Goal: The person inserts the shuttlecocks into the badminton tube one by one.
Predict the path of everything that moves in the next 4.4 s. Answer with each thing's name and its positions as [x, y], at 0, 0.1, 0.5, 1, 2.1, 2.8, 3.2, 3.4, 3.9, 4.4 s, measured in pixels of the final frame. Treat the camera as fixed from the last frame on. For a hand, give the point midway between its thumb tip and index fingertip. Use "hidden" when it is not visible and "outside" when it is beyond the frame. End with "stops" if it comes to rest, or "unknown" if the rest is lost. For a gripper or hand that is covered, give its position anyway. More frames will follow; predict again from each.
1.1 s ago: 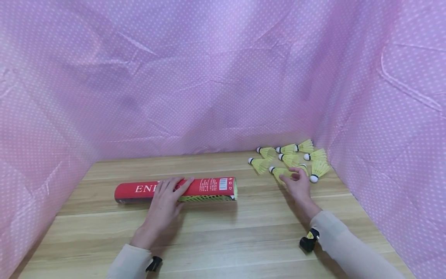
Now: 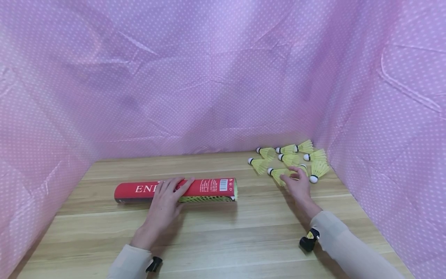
yellow shuttlecock: [279, 175] [279, 175] [278, 176] [276, 177] [263, 180] [252, 184] [246, 186] [242, 187] stops
right hand: [285, 173] [285, 173] [285, 173] [284, 174] [273, 178] [262, 182] [254, 183] [249, 184] [243, 186] [241, 183]

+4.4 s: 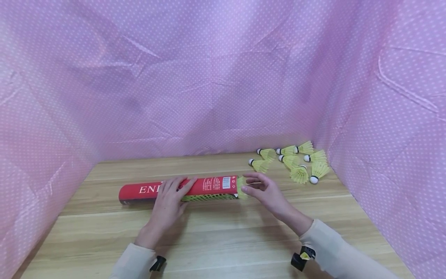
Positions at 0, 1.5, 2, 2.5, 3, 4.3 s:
right hand: [242, 183] [238, 183] [237, 183] [237, 182] [238, 184] [299, 167]

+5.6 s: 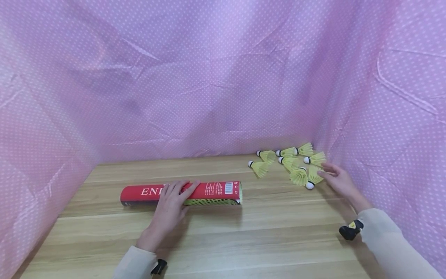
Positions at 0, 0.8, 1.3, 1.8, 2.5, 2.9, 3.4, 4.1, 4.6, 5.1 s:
yellow shuttlecock: [314, 177] [315, 182] [315, 183] [316, 184] [315, 188] [315, 188] [313, 187] [312, 187] [312, 186] [308, 184]
right hand: [321, 168] [318, 173] [317, 175] [318, 177] stops

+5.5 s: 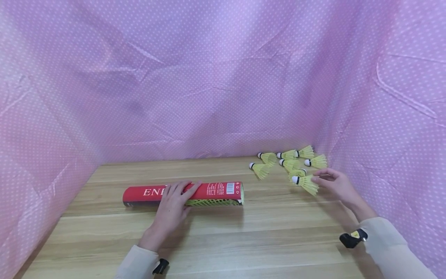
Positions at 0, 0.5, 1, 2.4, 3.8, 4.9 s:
yellow shuttlecock: [306, 183] [290, 182] [271, 183] [247, 190] [244, 190] hidden
right hand: [315, 178] [298, 176] [278, 178] [248, 186] [243, 187] [241, 187]

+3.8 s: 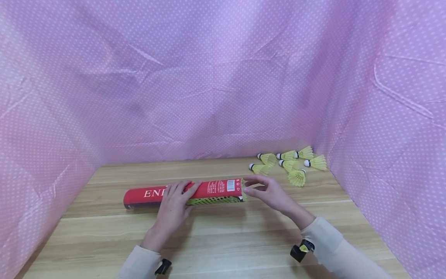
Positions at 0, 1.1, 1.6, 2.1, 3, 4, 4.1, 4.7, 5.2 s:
yellow shuttlecock: [297, 177] [297, 177] [297, 177] [297, 177] hidden [304, 176] [305, 176] [309, 174] [311, 174]
right hand: [242, 187] [240, 187] [238, 188] [242, 189] [283, 176] [309, 174] stops

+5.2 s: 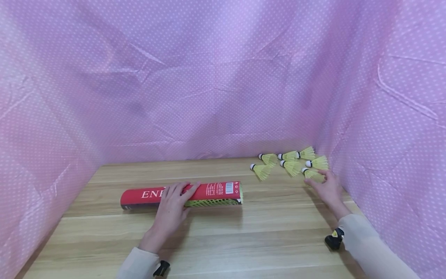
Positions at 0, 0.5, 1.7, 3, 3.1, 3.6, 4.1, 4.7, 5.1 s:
yellow shuttlecock: [313, 175] [313, 175] [307, 175] [272, 182] [269, 183] [253, 188] [245, 190] stops
right hand: [313, 176] [313, 176] [312, 174] [282, 181] [279, 182] [261, 186] [251, 187] [247, 186] [246, 187]

